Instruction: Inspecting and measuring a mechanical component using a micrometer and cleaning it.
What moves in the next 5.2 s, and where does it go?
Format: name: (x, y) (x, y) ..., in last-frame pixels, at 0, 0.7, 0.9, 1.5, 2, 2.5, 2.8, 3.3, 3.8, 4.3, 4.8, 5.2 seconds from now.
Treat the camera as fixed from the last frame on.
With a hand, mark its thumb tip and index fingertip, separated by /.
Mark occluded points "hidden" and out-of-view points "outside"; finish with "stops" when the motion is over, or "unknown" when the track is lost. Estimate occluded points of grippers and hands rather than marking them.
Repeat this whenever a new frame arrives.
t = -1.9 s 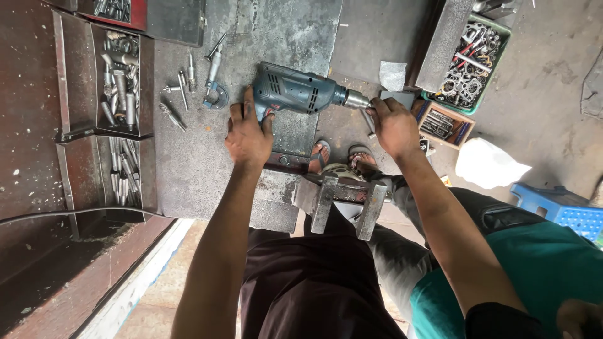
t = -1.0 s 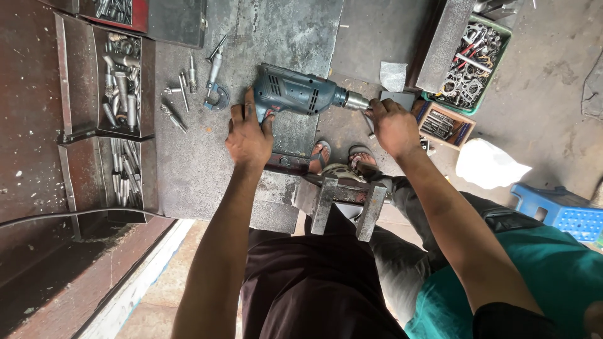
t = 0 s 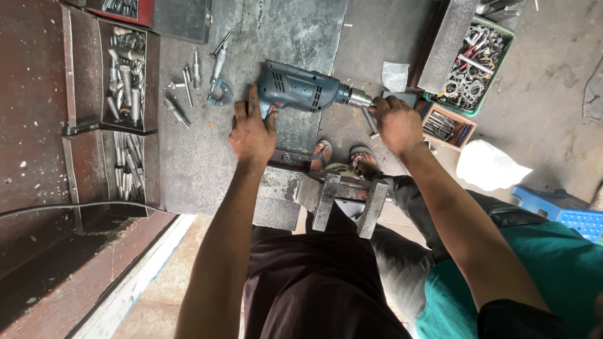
right hand: (376, 107)/(380, 102) (374, 110)/(378, 101) (378, 107)/(380, 101) (374, 110)/(378, 101) (373, 109)/(378, 102) (376, 108)/(380, 101) (372, 106)/(380, 103) (378, 109)/(381, 103) (377, 112)/(378, 103) (379, 111)/(379, 102) (375, 111)/(380, 107) (399, 120)/(400, 112)

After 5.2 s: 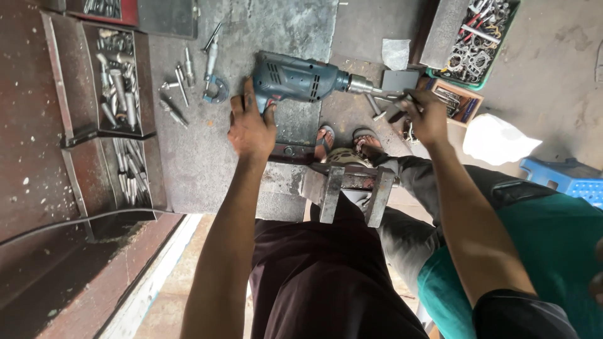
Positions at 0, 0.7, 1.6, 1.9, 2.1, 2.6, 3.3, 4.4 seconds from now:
blue-grey electric drill: (294, 78) (294, 77) (293, 77) (293, 77) (294, 78) (294, 77) (287, 82) (283, 91)
micrometer with blue frame: (211, 70) (211, 70) (211, 70) (211, 70) (211, 70) (211, 70) (211, 70) (205, 94)
dark sandpaper strip: (396, 115) (377, 104) (396, 97) (377, 103) (376, 101) (376, 98) (389, 123) (195, 168)
left hand: (272, 108)/(246, 77) (271, 110)/(246, 76) (271, 108)/(245, 77) (271, 107)/(245, 77) (271, 107)/(245, 77) (270, 108)/(245, 76) (273, 111)/(239, 80) (174, 72)/(174, 63)
right hand: (402, 103)/(403, 94) (385, 99)/(381, 87) (394, 94)/(399, 88) (382, 97)/(379, 85) (386, 95)/(379, 83) (378, 96)/(380, 86) (412, 95)/(407, 92) (210, 106)/(225, 106)

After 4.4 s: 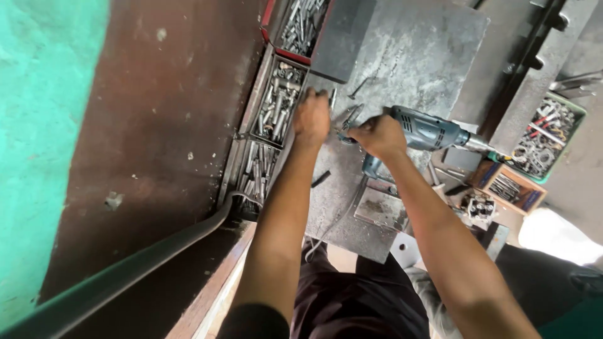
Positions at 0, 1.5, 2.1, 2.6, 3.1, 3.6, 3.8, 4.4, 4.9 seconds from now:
micrometer with blue frame: (349, 124) (481, 226) (489, 234) (499, 251) (516, 265) (481, 223) (475, 226) (498, 234) (489, 234)
small cylindrical metal part: hidden (449, 251) (450, 262) (461, 269) (471, 281) (487, 280) (488, 286) (473, 274) (498, 290)
left hand: (320, 104)/(321, 98) (444, 255)/(443, 236) (445, 266)/(446, 249) (451, 271)/(453, 253) (460, 283)/(463, 266) (462, 272)/(462, 257) (480, 284)/(462, 264) (460, 266)/(443, 262) (487, 281)/(464, 269)
right hand: (350, 134)/(360, 137) (492, 217)/(486, 215) (482, 228)/(476, 215) (530, 253)/(484, 215) (537, 265)/(508, 233) (494, 263)/(476, 247) (488, 265)/(470, 253) (503, 276)/(494, 254) (498, 275)/(492, 255)

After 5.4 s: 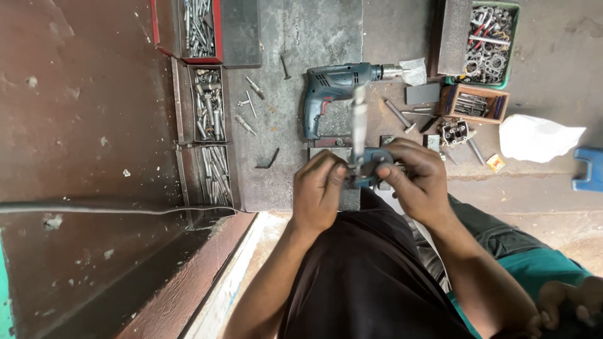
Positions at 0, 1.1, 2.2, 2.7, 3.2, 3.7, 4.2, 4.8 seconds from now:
blue-grey electric drill: (334, 82) (334, 82) (338, 70) (329, 82) (326, 84) (326, 85) (324, 85) (322, 88)
micrometer with blue frame: (360, 141) (370, 136) (411, 59) (401, 63) (402, 62) (408, 66) (410, 63) (405, 64)
small cylindrical metal part: (351, 169) (367, 170) hidden hidden hidden hidden hidden hidden
left hand: (343, 164)/(341, 178) (357, 163)/(354, 175) (389, 69)/(383, 60) (388, 87)/(382, 68) (387, 87)/(380, 68) stops
right hand: (378, 170)/(374, 157) (384, 164)/(382, 151) (419, 70)/(416, 72) (412, 73)/(409, 76) stops

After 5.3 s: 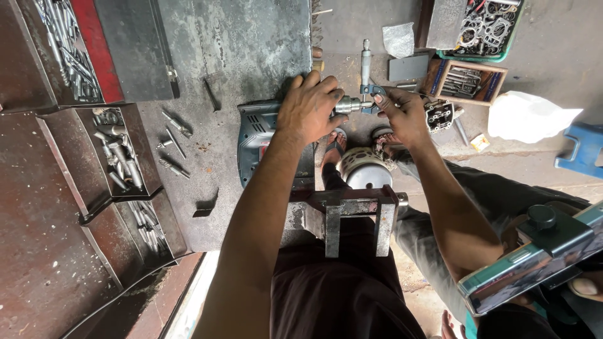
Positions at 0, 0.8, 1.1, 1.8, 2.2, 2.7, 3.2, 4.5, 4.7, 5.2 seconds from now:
blue-grey electric drill: (263, 121) (272, 125) (272, 125) (272, 125) (272, 125) (272, 125) (272, 125) (272, 125) (272, 125) (259, 133)
micrometer with blue frame: (366, 80) (387, 115) (328, 142) (307, 157) (306, 161) (300, 166) (295, 160) (210, 151) stops
small cylindrical metal part: hidden hidden (308, 181) (293, 189) (294, 196) (303, 198) (293, 188) (195, 177) stops
dark sandpaper strip: (206, 205) (206, 205) (206, 205) (206, 205) (206, 205) (206, 205) (206, 205) (223, 186) (220, 189) (214, 197)
left hand: (343, 122)/(335, 94) (313, 118)/(316, 110) (285, 218)/(277, 200) (264, 245)/(258, 234) (265, 254)/(258, 251) (276, 258)/(268, 255) (263, 241)/(276, 229) (207, 209)/(198, 200) (214, 197)/(206, 190) (189, 222)/(182, 217)
right hand: (375, 99)/(375, 94) (392, 154)/(388, 153) (329, 207)/(327, 198) (300, 246)/(300, 226) (297, 255)/(296, 234) (292, 261)/(293, 236) (283, 251)/(284, 232) (304, 145)/(324, 127) (353, 92)/(352, 99) (279, 124)/(302, 110)

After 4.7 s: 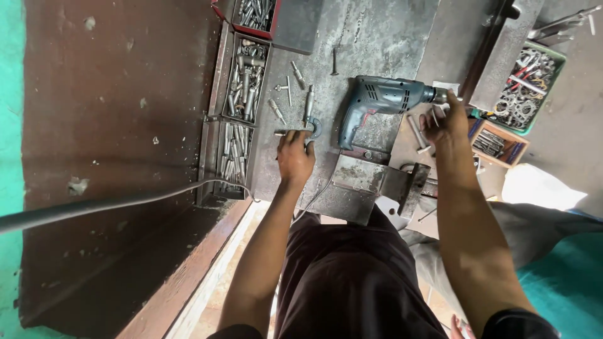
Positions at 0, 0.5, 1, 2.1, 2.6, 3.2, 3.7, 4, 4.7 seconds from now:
blue-grey electric drill: (384, 95) (378, 94) (348, 135) (296, 157) (318, 149) (317, 146) (319, 140) (318, 143) (312, 149)
T-shaped chuck key: (285, 89) (285, 89) (285, 89) (300, 98) (330, 151) (328, 147) (327, 141) hidden hidden
dark sandpaper strip: (296, 152) (283, 160) stops
left hand: (310, 144)/(308, 134) (279, 160)/(275, 154) (344, 148)/(345, 115) (312, 158)/(294, 138) (323, 141)/(308, 134) (300, 134)/(312, 137) (325, 134)/(308, 134) (333, 146)/(313, 136) (325, 148)/(312, 131)
right hand: (450, 91)/(441, 100) (410, 84)/(424, 83) (339, 149)/(351, 128) (299, 99)/(304, 90) (338, 161)/(337, 156) (332, 154)/(322, 160) (337, 148)/(327, 150) (334, 149)/(322, 152) (320, 164)/(324, 161)

